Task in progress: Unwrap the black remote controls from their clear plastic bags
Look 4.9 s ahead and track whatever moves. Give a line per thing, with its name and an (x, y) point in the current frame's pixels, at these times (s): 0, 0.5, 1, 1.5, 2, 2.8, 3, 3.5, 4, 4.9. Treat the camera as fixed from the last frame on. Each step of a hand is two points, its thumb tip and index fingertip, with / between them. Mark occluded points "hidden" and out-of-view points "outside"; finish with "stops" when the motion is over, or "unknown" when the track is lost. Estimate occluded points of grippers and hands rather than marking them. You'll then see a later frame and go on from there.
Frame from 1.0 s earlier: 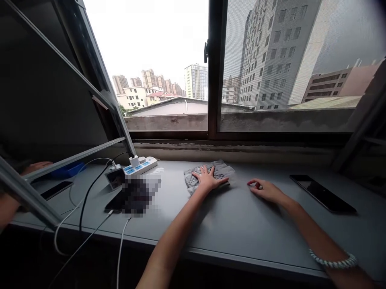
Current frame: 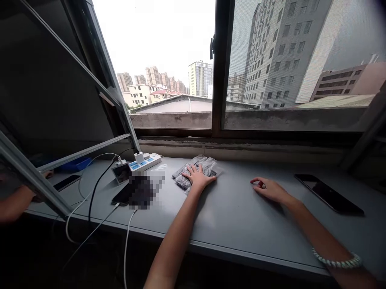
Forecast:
black remote control: hidden hidden (207, 182) (218, 180) (219, 179) (221, 177) (224, 173) (253, 169) (269, 170) (262, 171)
clear plastic bag: hidden hidden (212, 181) (224, 178) (225, 178) (228, 178) (231, 173) (219, 174) (218, 174) (221, 174)
left hand: (216, 177)/(199, 164) (201, 170)/(191, 162) (226, 182)/(224, 170) (233, 185)/(229, 175) (234, 182)/(230, 174) (234, 184)/(234, 173) (227, 178)/(230, 168) (227, 181)/(221, 171) (221, 170)/(221, 169) (217, 170)/(217, 174)
right hand: (255, 187)/(252, 185) (255, 187)/(251, 184) (254, 186)/(250, 183) (249, 177)/(244, 175) (251, 175)/(246, 180) (243, 180)/(242, 183) (246, 176)/(244, 176) (275, 163)/(270, 164) (286, 170)/(291, 167) (266, 174)/(275, 169)

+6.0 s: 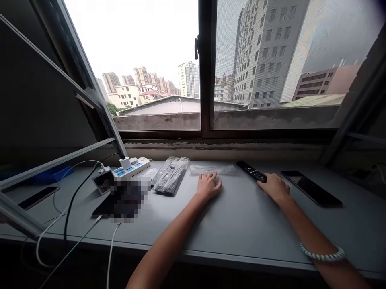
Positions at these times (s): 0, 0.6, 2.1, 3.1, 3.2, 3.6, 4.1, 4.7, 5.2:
black remote control: (252, 172) (252, 172) (254, 171) (261, 167) stops
black remote control: (173, 178) (176, 177) (198, 183) (217, 185) (217, 185) (231, 175) (275, 162) (266, 168) (263, 169)
clear plastic bag: (175, 176) (178, 174) (204, 180) (220, 184) (220, 183) (213, 176) (209, 182) (215, 184) (224, 191)
left hand: (221, 183)/(217, 174) (184, 175)/(176, 171) (209, 182)/(209, 175) (232, 191)/(230, 178) (230, 191)/(230, 178) (213, 182)/(217, 172) (218, 183)/(216, 173) (219, 186)/(219, 182) (230, 188)/(228, 186)
right hand: (259, 181)/(263, 179) (262, 180)/(261, 175) (260, 180)/(261, 175) (236, 182)/(233, 187) (235, 183)/(234, 187) (245, 171)/(243, 175) (289, 162)/(292, 160) (275, 169)/(276, 166) (270, 174)/(270, 169)

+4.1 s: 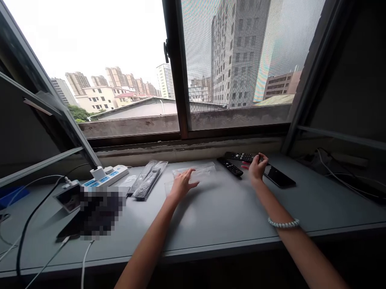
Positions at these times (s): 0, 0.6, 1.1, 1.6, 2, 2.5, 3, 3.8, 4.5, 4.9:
black remote control: (242, 157) (238, 163) stops
clear plastic bag: (189, 182) (194, 183) (203, 189) (204, 184) (200, 178) (206, 174) (204, 173) (198, 174) stops
left hand: (198, 182)/(196, 173) (199, 185)/(199, 181) (209, 185)/(207, 184) (202, 180)/(203, 179) (202, 176)/(201, 172) (194, 171)/(188, 174) (190, 170)/(181, 171) (196, 178)/(195, 176) (191, 176)/(184, 170) (184, 175)/(180, 174)
right hand: (256, 156)/(258, 154) (247, 163)/(248, 160) (243, 168)/(244, 163) (226, 167)/(224, 166) (220, 173)/(219, 174) (226, 165)/(224, 168) (226, 163)/(227, 160) (217, 171)/(215, 168) (217, 177)/(214, 174) (217, 180)/(215, 180)

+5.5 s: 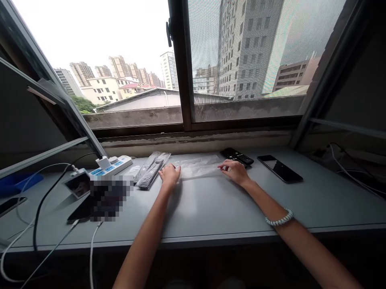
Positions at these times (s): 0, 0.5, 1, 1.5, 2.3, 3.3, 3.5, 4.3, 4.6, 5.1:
black remote control: (151, 173) (151, 173) (151, 173) (151, 173) (151, 173) (155, 166) (181, 165) (195, 172) stops
clear plastic bag: (154, 170) (154, 170) (154, 170) (154, 170) (154, 170) (160, 159) (188, 158) (200, 170) stops
left hand: (179, 167)/(176, 169) (187, 175)/(180, 178) (182, 163)/(178, 161) (195, 171)/(194, 166) (205, 176)/(205, 170) (165, 161)/(157, 154) (188, 163)/(185, 152) (200, 175)/(205, 163) stops
right hand: (222, 168)/(218, 169) (224, 164)/(219, 164) (222, 168)/(216, 167) (220, 171)/(216, 169) (221, 170)/(217, 170) (221, 166)/(217, 166) (223, 158)/(221, 153) (219, 165)/(219, 170) (218, 163)/(216, 164) (218, 166)/(213, 166)

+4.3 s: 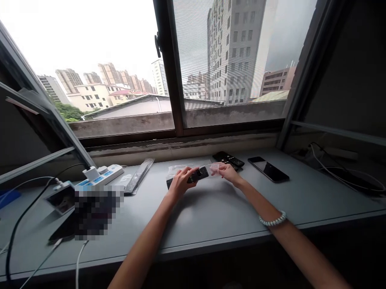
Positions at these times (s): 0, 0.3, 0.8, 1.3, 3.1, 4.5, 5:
black remote control: (188, 178) (191, 178) (190, 177) (197, 170) (240, 159) stops
left hand: (194, 180)/(199, 168) (197, 181)/(203, 169) (195, 180)/(201, 168) (185, 176)/(191, 164) (196, 175)/(203, 170) (171, 170)/(177, 162) (190, 177)/(187, 171)
right hand: (211, 169)/(211, 174) (210, 168)/(208, 168) (210, 171)/(206, 171) (213, 164)/(211, 165) (238, 154)/(240, 150) (218, 179)/(209, 179) (211, 179)/(207, 177)

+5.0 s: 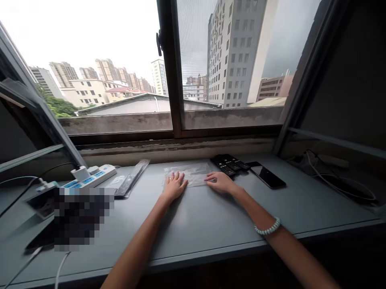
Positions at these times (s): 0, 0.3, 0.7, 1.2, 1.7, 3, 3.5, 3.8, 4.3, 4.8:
black remote control: (129, 182) (129, 182) (129, 182) (129, 185) (148, 169) (179, 175) stops
clear plastic bag: (133, 178) (133, 178) (133, 178) (132, 179) (153, 163) (187, 173) (186, 174) (185, 175) (184, 176) (188, 177)
left hand: (187, 181)/(184, 174) (183, 181)/(173, 174) (153, 172)/(145, 169) (137, 179)/(130, 177) (155, 172)/(149, 163) (188, 179)/(185, 168) (186, 180)/(185, 169) (186, 180)/(184, 169) (186, 181)/(185, 171) (190, 182)/(187, 171)
right hand: (208, 183)/(204, 181) (206, 181)/(204, 181) (206, 183)/(203, 182) (206, 180)/(202, 178) (207, 179)/(202, 178) (214, 165)/(212, 167) (212, 169)/(212, 168) (211, 170)/(210, 169) (209, 173)/(208, 174) (210, 175)/(206, 174)

